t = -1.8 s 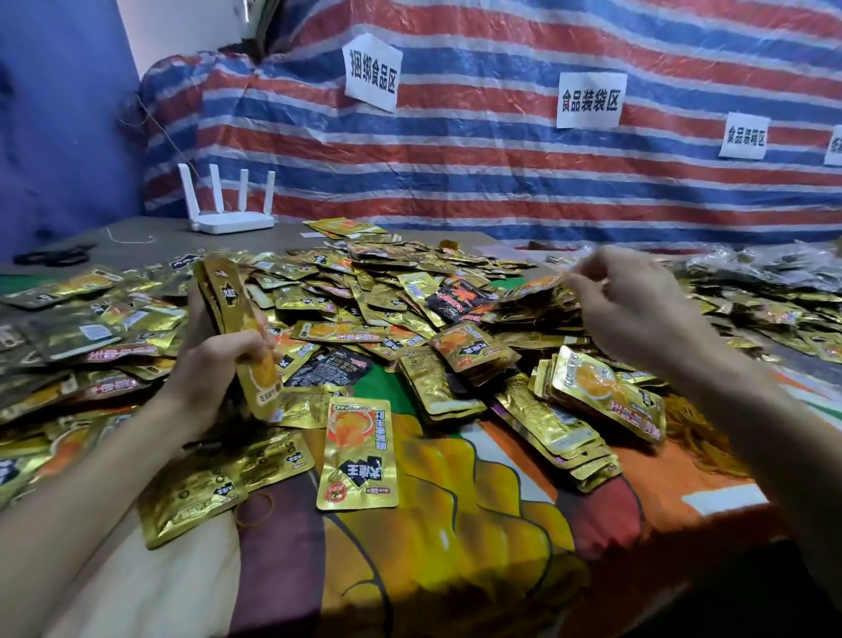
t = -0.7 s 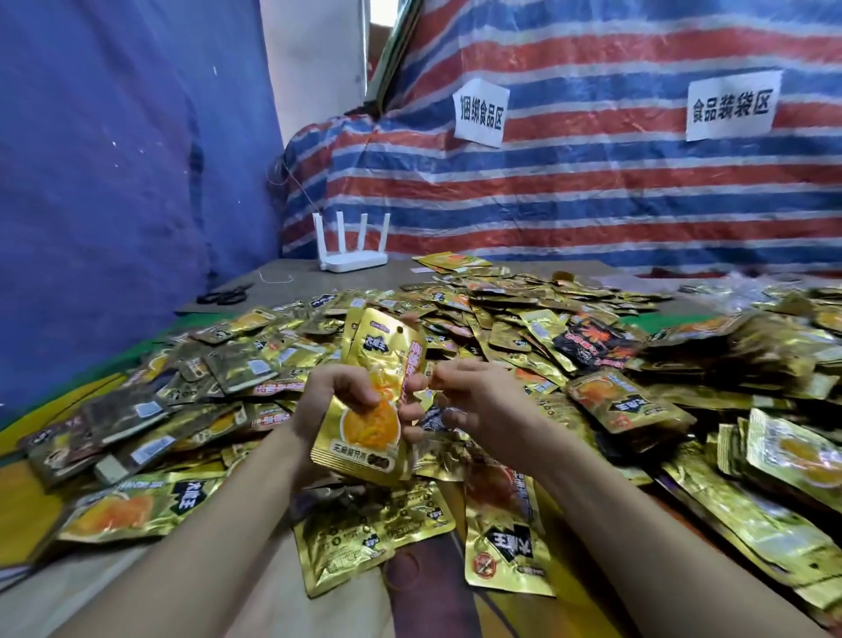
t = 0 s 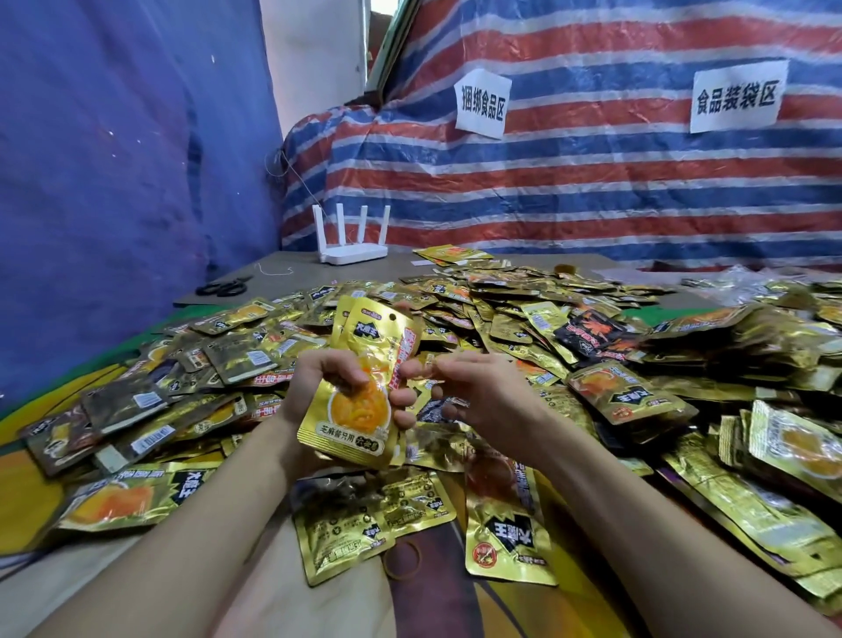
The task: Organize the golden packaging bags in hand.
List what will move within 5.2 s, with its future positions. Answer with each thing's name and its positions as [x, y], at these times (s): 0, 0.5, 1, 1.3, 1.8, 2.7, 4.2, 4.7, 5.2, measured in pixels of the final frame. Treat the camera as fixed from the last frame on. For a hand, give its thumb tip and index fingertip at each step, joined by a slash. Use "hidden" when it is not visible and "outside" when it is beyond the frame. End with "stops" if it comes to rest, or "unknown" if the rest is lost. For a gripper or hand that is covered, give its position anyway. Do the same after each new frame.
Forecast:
stack of golden snack packets: [362, 381] [367, 378] [362, 356] [347, 344] [358, 342] [389, 359] [419, 363] [597, 340] [625, 353]
thin rubber band: [429, 376] [461, 355] [414, 367] [405, 368] hidden hidden hidden hidden hidden
left hand: [374, 382]/[410, 369] [380, 380]/[425, 367] [389, 350]/[367, 332] [389, 335]/[339, 304] [385, 345]/[379, 316] [375, 323]/[375, 320] [420, 325]/[385, 292] [487, 385]/[466, 311] [493, 396]/[491, 348]
right hand: [436, 367]/[422, 378] [458, 346]/[433, 317] [401, 382]/[409, 353] [369, 399]/[387, 354] [373, 413]/[398, 349] [428, 334]/[384, 340] [421, 380]/[419, 362] [594, 333]/[604, 319] [654, 360]/[673, 361]

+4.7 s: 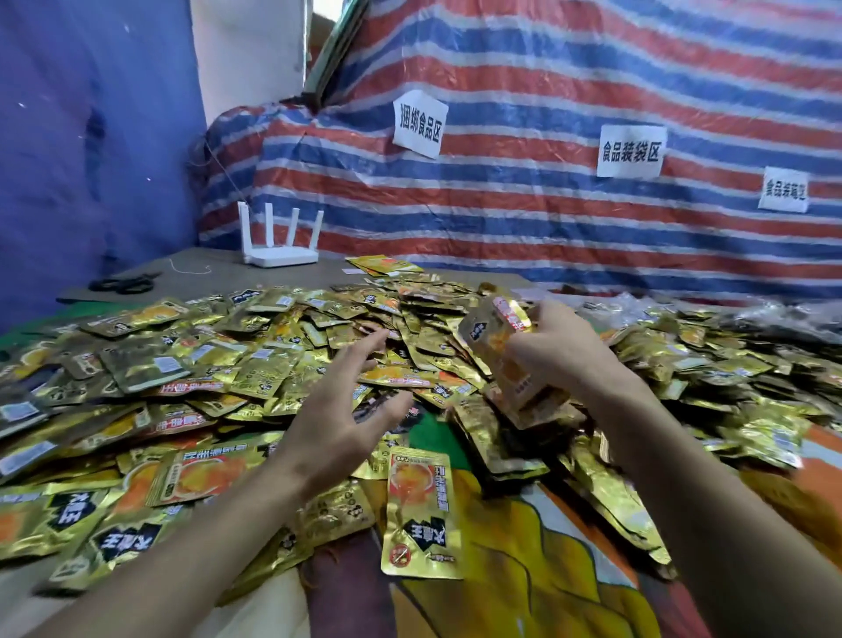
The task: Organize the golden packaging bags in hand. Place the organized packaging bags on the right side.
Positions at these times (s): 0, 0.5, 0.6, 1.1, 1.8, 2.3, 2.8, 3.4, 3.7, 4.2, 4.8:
stack of golden snack packets: [510, 355] [531, 367] [535, 369] [555, 381] stops
stack of golden snack packets: hidden hidden hidden hidden [300, 376] [313, 376] [312, 337] [287, 319] [289, 333] [278, 313] [296, 346]
left hand: [411, 395]/[395, 325] [416, 406]/[417, 360] [412, 405]/[414, 360] [323, 396]/[299, 325] [271, 414]/[284, 370] [280, 395]/[316, 361] [295, 345]/[282, 357] [254, 301]/[249, 312] [256, 312]/[230, 316] [239, 301]/[218, 312] [296, 340]/[215, 297]
right hand: [508, 349]/[517, 336] [556, 374]/[571, 375] [545, 368]/[563, 371] [357, 391]/[375, 343] [299, 419]/[330, 387] [347, 389]/[342, 369] [401, 335]/[396, 343] [406, 317]/[396, 322] [391, 330]/[381, 331] [394, 335]/[379, 340] [382, 319]/[303, 345]

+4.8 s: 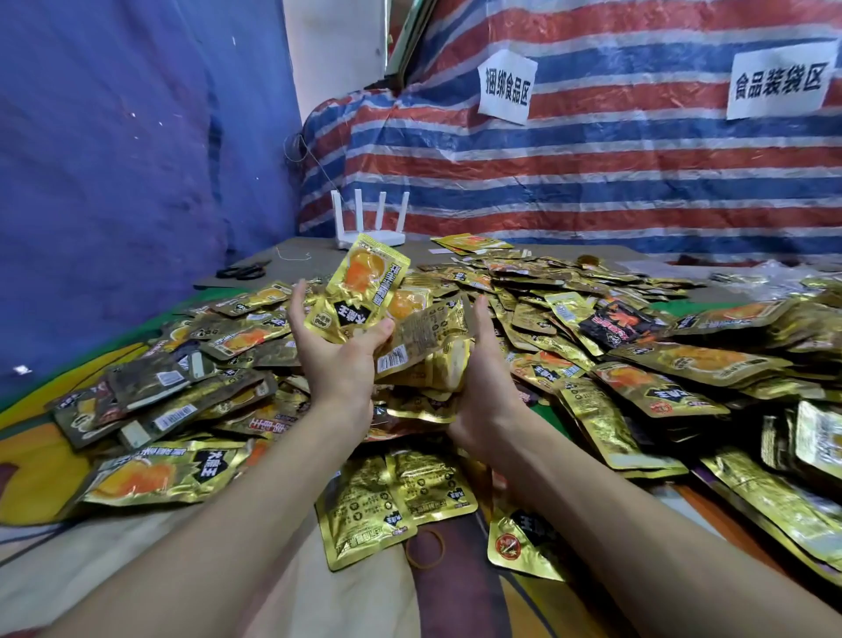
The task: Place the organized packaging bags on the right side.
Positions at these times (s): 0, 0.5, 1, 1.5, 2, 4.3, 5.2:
stack of golden snack packets: [392, 322] [407, 324] [461, 350] [458, 339] [445, 346] hidden hidden
left hand: [392, 316]/[317, 275] [410, 335]/[347, 281] [428, 386]/[428, 335] [465, 373]/[430, 306] [468, 358]/[441, 316] unknown
right hand: [479, 293]/[398, 322] [435, 357]/[447, 334] [488, 362]/[477, 334] [513, 271]/[475, 293] [501, 281]/[464, 297] outside outside

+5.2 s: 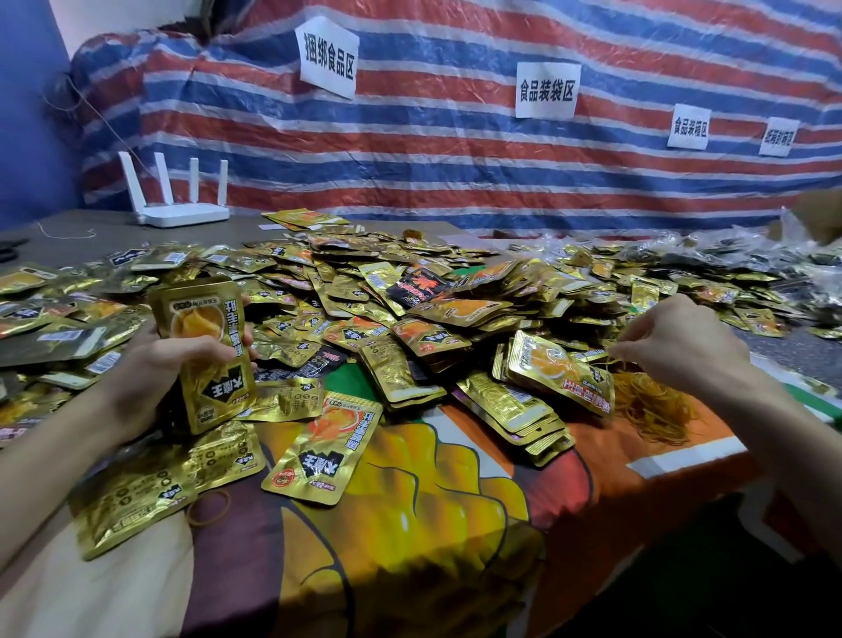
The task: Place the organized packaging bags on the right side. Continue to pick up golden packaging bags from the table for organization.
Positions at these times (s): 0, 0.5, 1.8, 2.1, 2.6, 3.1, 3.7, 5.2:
stack of golden snack packets: hidden [195, 341] [175, 352] [176, 352] [150, 356] [175, 348] [169, 311] [179, 332]
thin rubber band: [610, 360] [483, 291] [236, 318] [232, 325] [253, 334] [230, 321] hidden hidden
right hand: [607, 347]/[616, 355] [483, 278]/[486, 282] [236, 314]/[232, 319] [234, 321]/[236, 324] [252, 288]/[261, 315] [209, 330]/[214, 282] [153, 376]/[207, 295] [196, 349]/[197, 327]

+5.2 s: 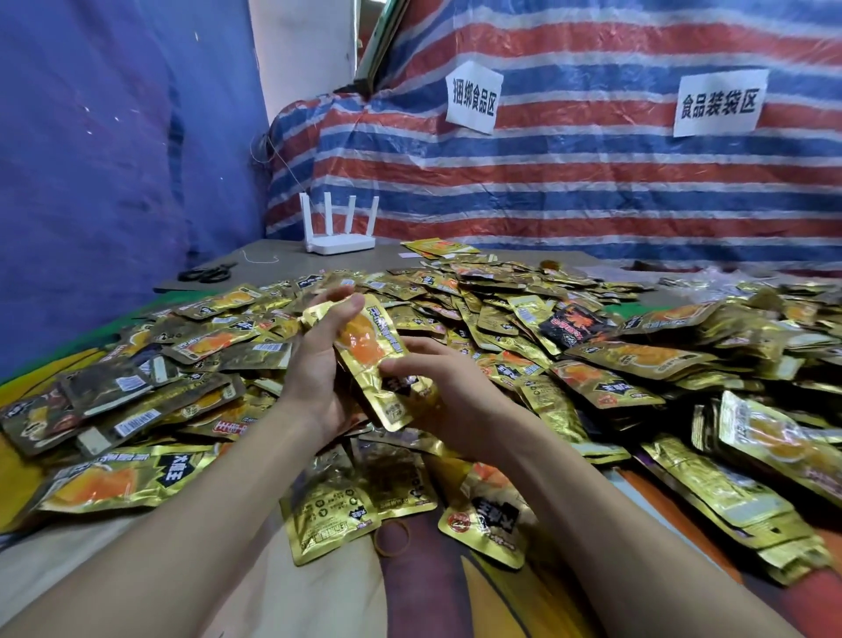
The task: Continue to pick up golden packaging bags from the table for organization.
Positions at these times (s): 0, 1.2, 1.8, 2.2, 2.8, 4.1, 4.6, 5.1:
stack of golden snack packets: [368, 358] hidden [543, 342] stops
stack of golden snack packets: hidden hidden hidden [352, 362] [358, 356] [414, 340] [412, 341] [396, 358]
left hand: [369, 299]/[367, 289] [464, 373]/[458, 326] [377, 355]/[355, 316] [328, 364]/[285, 331] [318, 363]/[320, 340] [399, 369]/[382, 336] [389, 378]/[389, 355] [420, 371]/[406, 344]
right hand: [379, 375]/[378, 353] [540, 337]/[550, 316] [410, 361]/[427, 313] [393, 376]/[378, 336] [410, 375]/[391, 353] [444, 312]/[424, 331] [436, 308]/[428, 306] [421, 339]/[396, 339]

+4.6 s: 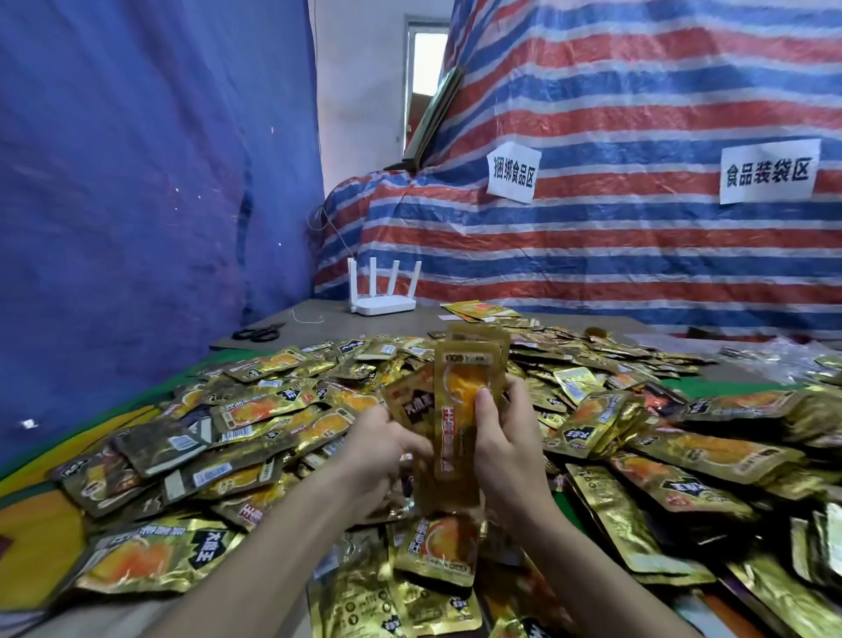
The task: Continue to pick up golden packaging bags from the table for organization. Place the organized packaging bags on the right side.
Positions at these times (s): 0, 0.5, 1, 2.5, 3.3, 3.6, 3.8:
stack of golden snack packets: [454, 418] [437, 437] [450, 455] [456, 471] stops
left hand: [429, 457]/[429, 431] [462, 452]/[447, 420] [477, 486]/[480, 436] [479, 492]/[489, 384] [482, 495]/[479, 383] [474, 491]/[479, 383] [473, 492]/[482, 384]
right hand: [480, 385]/[472, 384] [464, 419]/[438, 416] [477, 384]/[437, 391] [578, 440]/[574, 439] outside outside outside

